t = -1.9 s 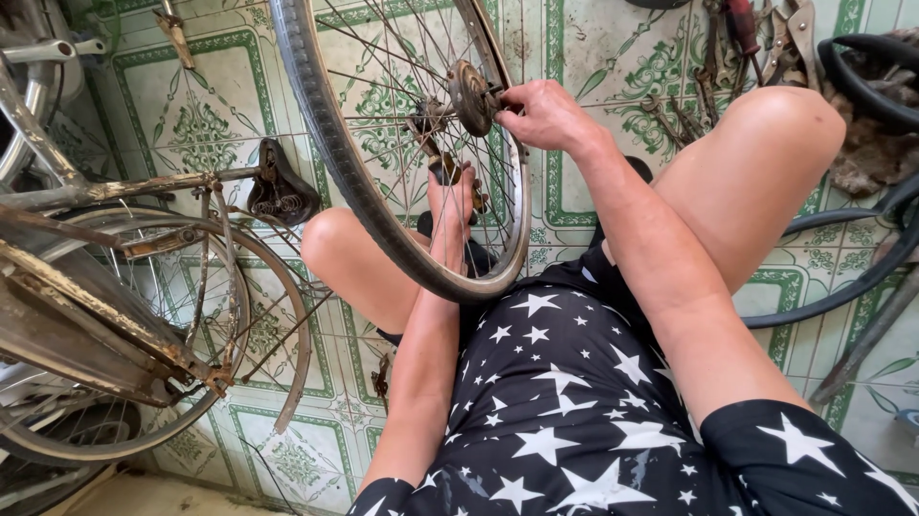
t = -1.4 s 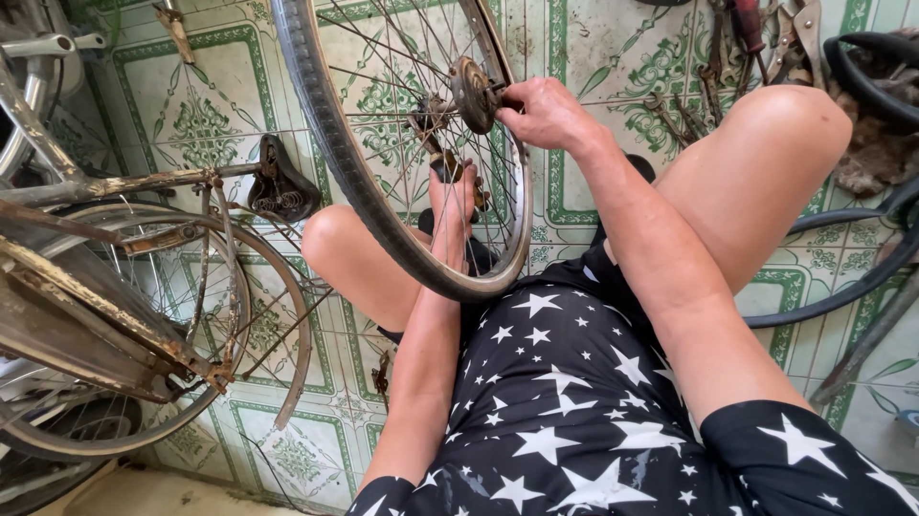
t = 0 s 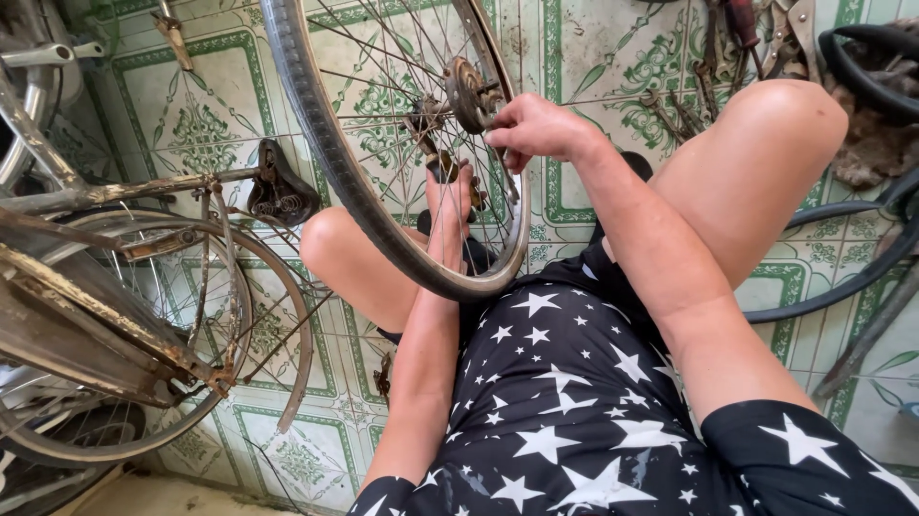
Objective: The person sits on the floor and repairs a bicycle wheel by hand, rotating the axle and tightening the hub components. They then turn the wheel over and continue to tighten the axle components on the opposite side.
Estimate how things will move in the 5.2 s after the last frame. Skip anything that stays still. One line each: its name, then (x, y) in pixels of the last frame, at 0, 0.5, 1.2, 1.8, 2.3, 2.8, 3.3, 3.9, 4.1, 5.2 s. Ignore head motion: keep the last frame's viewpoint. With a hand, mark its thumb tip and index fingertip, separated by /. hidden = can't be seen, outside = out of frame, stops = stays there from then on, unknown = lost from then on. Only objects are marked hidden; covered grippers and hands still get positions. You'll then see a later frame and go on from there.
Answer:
bicycle wheel with grey tire: (411, 100) (412, 101) (416, 102) (419, 105) (440, 106) (466, 97) (429, 91) (415, 96) (419, 96) (430, 103)
small metal wrench: (503, 155) (517, 105) (507, 102) (514, 138) (524, 142) (541, 134) (531, 103) (522, 103) (519, 104) (518, 123)
right hand: (489, 137)/(490, 141) (512, 110)/(510, 103) (503, 107)/(498, 103) (499, 112)/(507, 114) (517, 129)/(522, 135) (534, 127)/(531, 132) (530, 115)/(523, 98) (517, 114)/(514, 93) (510, 111)/(507, 89) (507, 116)/(502, 99)

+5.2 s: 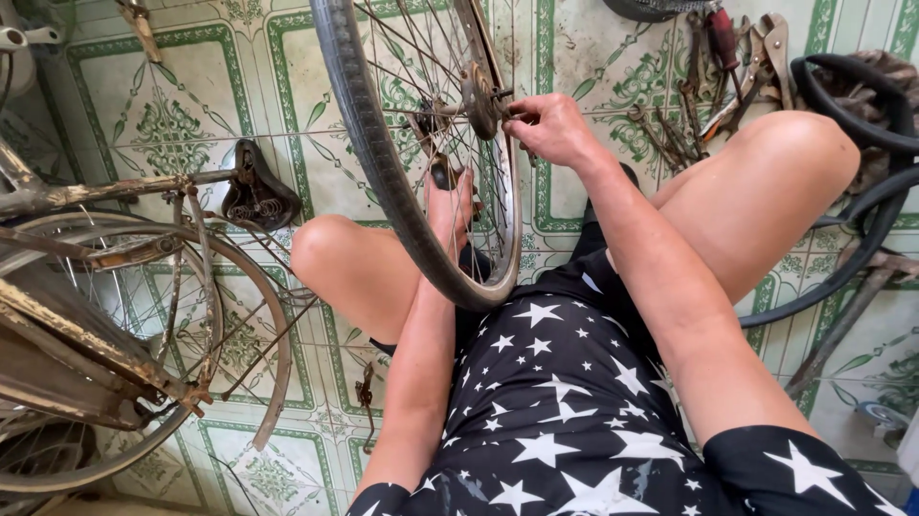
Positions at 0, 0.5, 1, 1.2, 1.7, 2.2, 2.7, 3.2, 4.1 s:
small metal wrench: (520, 132) (518, 125) (520, 124) (519, 122) (517, 117) (514, 148) (515, 138) (520, 101) (514, 98)
right hand: (510, 124)/(505, 108) (510, 122)/(505, 105) (515, 121)/(510, 107) (511, 120)/(506, 103) (511, 118)/(505, 100) (506, 125)/(502, 126) (510, 126)/(503, 119) (512, 110)/(508, 93) (507, 106)/(499, 91)

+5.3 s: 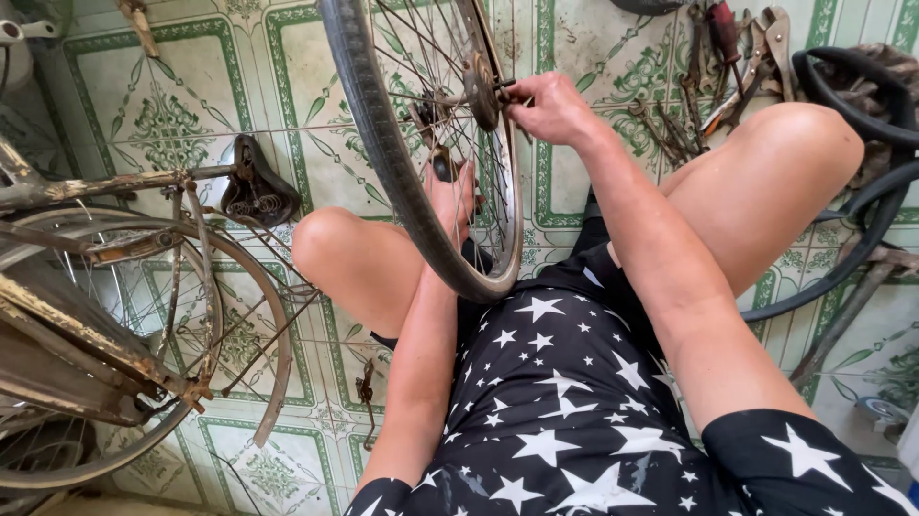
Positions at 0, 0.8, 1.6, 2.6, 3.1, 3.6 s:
small metal wrench: (515, 113) (527, 92) (520, 84) stops
right hand: (509, 109)/(500, 97) (521, 99)/(517, 85) (515, 87)/(504, 68) (504, 100)/(502, 88) (514, 90)/(508, 75) (515, 93)/(503, 75)

